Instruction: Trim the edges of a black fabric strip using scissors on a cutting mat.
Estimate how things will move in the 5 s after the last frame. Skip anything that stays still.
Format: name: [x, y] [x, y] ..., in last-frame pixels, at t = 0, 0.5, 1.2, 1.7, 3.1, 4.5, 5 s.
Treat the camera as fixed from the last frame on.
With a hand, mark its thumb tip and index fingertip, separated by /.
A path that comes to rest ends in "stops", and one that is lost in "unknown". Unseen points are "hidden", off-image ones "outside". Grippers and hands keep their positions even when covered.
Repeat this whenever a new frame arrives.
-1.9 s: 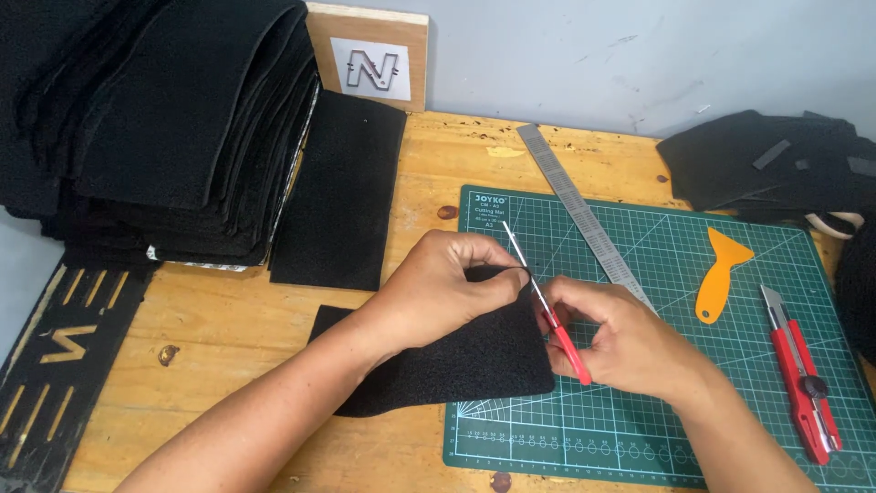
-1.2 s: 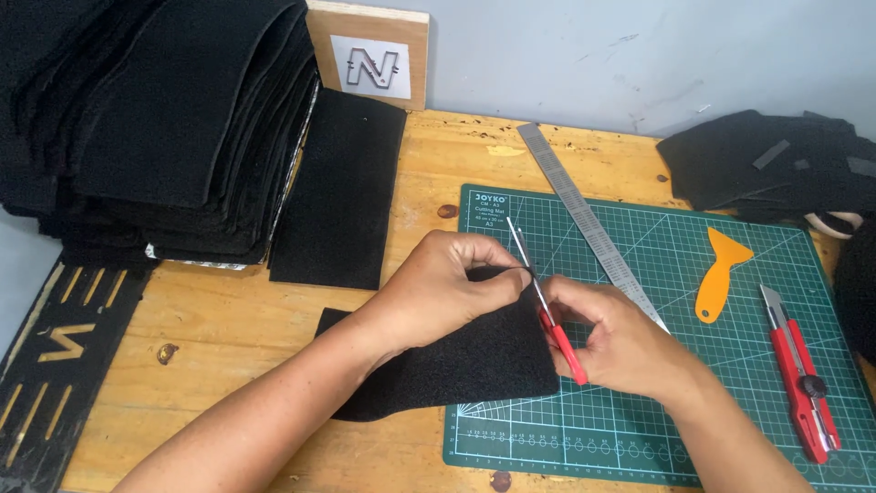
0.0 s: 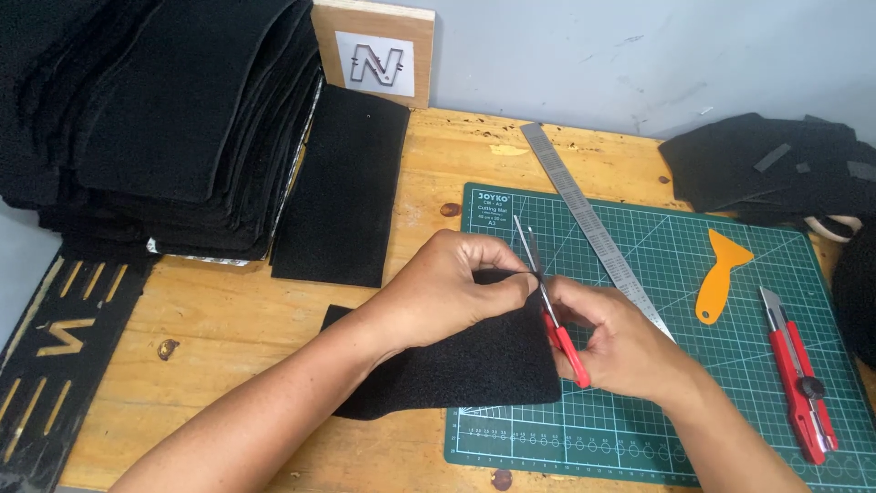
red-handled scissors: [546, 301] [549, 307] [549, 316] [551, 318] [593, 279] [664, 234] [683, 236]
black fabric strip: [450, 360] [444, 361] [441, 361] [440, 362] [446, 356] [482, 326] [493, 324]
left hand: [527, 285]/[534, 282] [530, 297]/[534, 294] [526, 300]/[528, 309] [528, 301]/[529, 310] [535, 295]/[533, 302] [509, 226]/[516, 213] [504, 226]/[511, 210]
right hand: [536, 362]/[539, 330] [539, 366]/[540, 336] [538, 376]/[554, 350] [540, 377]/[556, 351] [562, 338]/[555, 310] [598, 260]/[617, 222] [609, 258]/[636, 214]

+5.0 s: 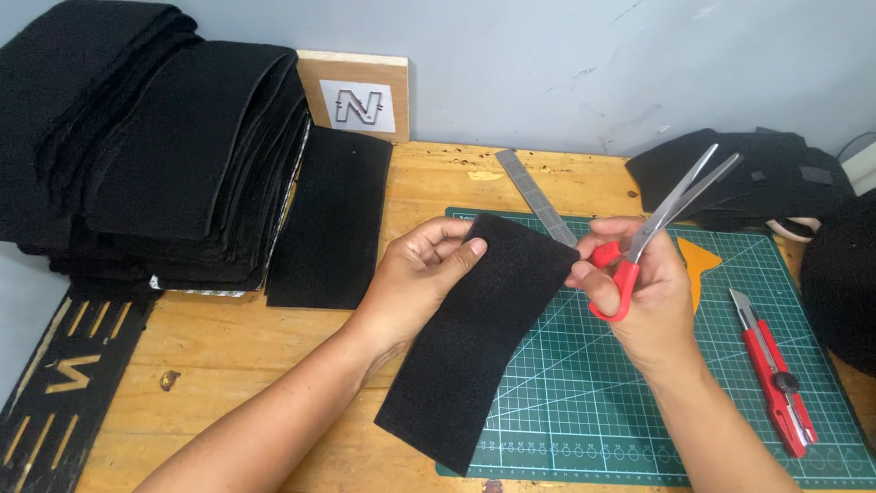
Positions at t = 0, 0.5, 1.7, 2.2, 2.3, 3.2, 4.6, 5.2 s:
red-handled scissors: [638, 245] [593, 257] [571, 275] [568, 270] [566, 273] [538, 306] [533, 314] [534, 313]
black fabric strip: [474, 337] [449, 330] [441, 359] [455, 360] [458, 362] [421, 365] [418, 370] [417, 371]
left hand: [478, 246]/[484, 230] [477, 240]/[481, 228] [511, 288]/[515, 274] [508, 284]/[511, 274] [506, 284]/[503, 285] [497, 274]/[505, 269] [504, 285]/[506, 282] [503, 285]/[506, 280]
right hand: [575, 269]/[596, 228] [544, 296]/[554, 261] [528, 313]/[537, 288] [524, 304]/[536, 288] [519, 306]/[532, 290] [519, 363]/[522, 316] [521, 374]/[529, 332] [519, 369]/[528, 332]

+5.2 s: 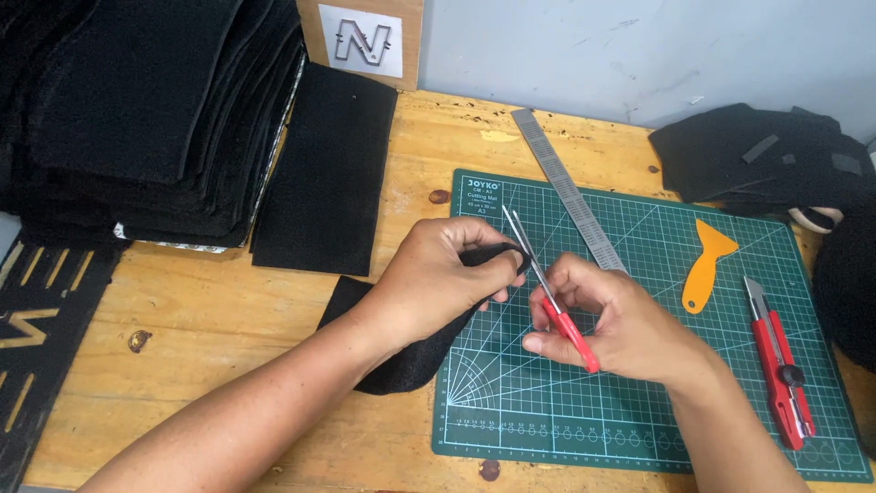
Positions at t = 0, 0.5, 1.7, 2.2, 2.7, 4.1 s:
red-handled scissors: [549, 292] [554, 289] [547, 291] [580, 256] [632, 228] [637, 228]
black fabric strip: [420, 349] [418, 347] [418, 349] [434, 337] [469, 309] [508, 319]
left hand: [523, 261]/[524, 255] [523, 253]/[526, 250] [520, 258]/[524, 252] [515, 240]/[519, 237] [517, 220]/[521, 206] [528, 233]/[518, 209]
right hand: [529, 352]/[541, 312] [533, 356]/[541, 307] [528, 353]/[542, 314] [543, 301]/[553, 266] [576, 258]/[594, 230] [574, 258]/[597, 230]

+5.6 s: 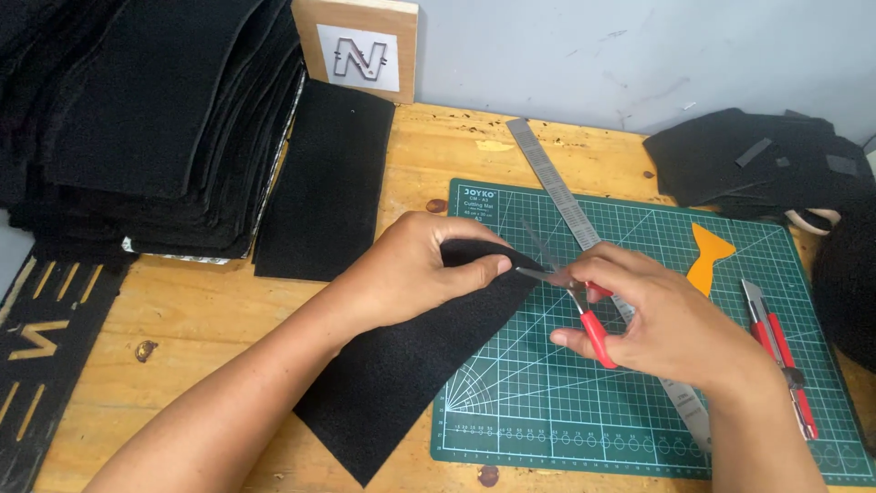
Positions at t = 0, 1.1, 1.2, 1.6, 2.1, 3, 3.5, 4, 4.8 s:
red-handled scissors: [567, 281] [564, 281] [564, 281] [566, 282] [562, 285] [608, 268] [607, 274] [610, 265] [609, 259]
black fabric strip: [411, 356] [411, 356] [411, 356] [411, 357] [409, 356] [469, 342] [479, 353] [477, 349] [501, 359]
left hand: [505, 266]/[512, 257] [506, 272]/[516, 260] [504, 272]/[516, 259] [506, 270]/[517, 259] [507, 270]/[514, 263] [484, 233]/[500, 211] [491, 246]/[490, 221] [489, 241]/[491, 225] [483, 250]/[474, 245]
right hand: [556, 345]/[543, 289] [555, 317]/[558, 286] [555, 319]/[561, 286] [564, 311]/[565, 284] [553, 330]/[559, 296] [587, 304]/[634, 298] [597, 328]/[638, 316] [618, 313]/[626, 307] [591, 300]/[610, 312]

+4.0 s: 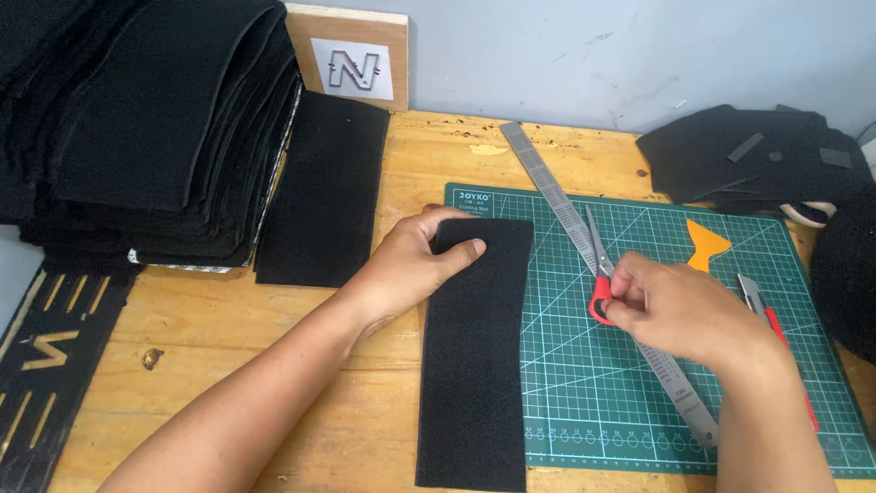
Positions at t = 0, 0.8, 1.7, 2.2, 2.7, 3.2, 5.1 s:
black fabric strip: [474, 349] [497, 358] [510, 363] [510, 362] [508, 361] [521, 348] [514, 350]
left hand: [482, 243]/[484, 227] [477, 251]/[468, 247] [486, 252]/[493, 238] [491, 250]/[497, 239] [491, 251]/[500, 238] [479, 241]/[483, 225] [489, 300]/[489, 273]
right hand: [612, 310]/[620, 304] [582, 297]/[601, 309] [556, 267]/[557, 236] [558, 266]/[555, 232] [563, 269]/[555, 236] [578, 256]/[575, 226] [779, 361]/[715, 324]

